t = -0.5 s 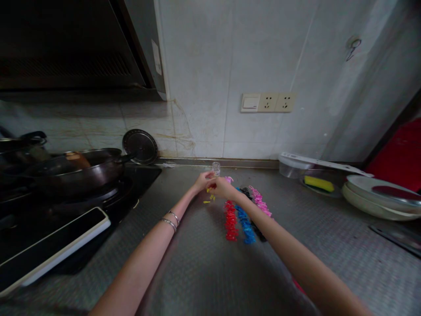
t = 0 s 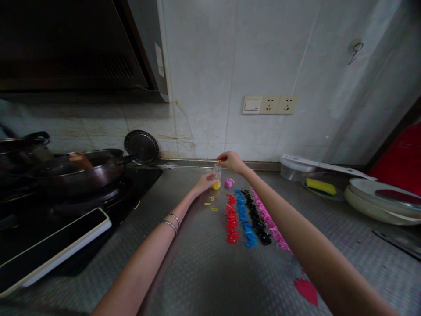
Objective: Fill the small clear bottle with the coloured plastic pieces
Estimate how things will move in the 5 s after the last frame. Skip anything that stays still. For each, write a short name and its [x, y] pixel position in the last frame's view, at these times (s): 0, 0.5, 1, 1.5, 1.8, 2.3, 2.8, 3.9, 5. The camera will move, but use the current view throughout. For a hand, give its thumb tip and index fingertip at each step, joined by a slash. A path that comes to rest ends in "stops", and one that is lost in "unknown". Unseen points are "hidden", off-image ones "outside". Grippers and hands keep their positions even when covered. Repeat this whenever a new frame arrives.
pinch of yellow plastic pieces: [207, 204] [207, 204] [207, 204] [207, 204] [208, 202] [210, 200] [211, 198] [211, 194] [216, 159]
pinch of yellow plastic pieces: [214, 209] [214, 209] [214, 209] [214, 209] [214, 209] [214, 209] [214, 209] [221, 202] [227, 194]
left hand: [219, 182]/[218, 176] [219, 182]/[219, 176] [220, 181]/[220, 177] [211, 186]/[212, 183] [210, 204]/[211, 203] [207, 204]/[208, 206] [211, 198]/[211, 199] [209, 196]/[210, 196] [216, 159]/[217, 160]
right hand: [221, 163]/[217, 161] [221, 164]/[214, 162] [215, 175]/[217, 171] [216, 175]/[218, 170] [217, 176]/[218, 171] [218, 176]/[220, 163] [220, 206]/[218, 203] [227, 203]/[224, 205] [231, 194]/[227, 196]

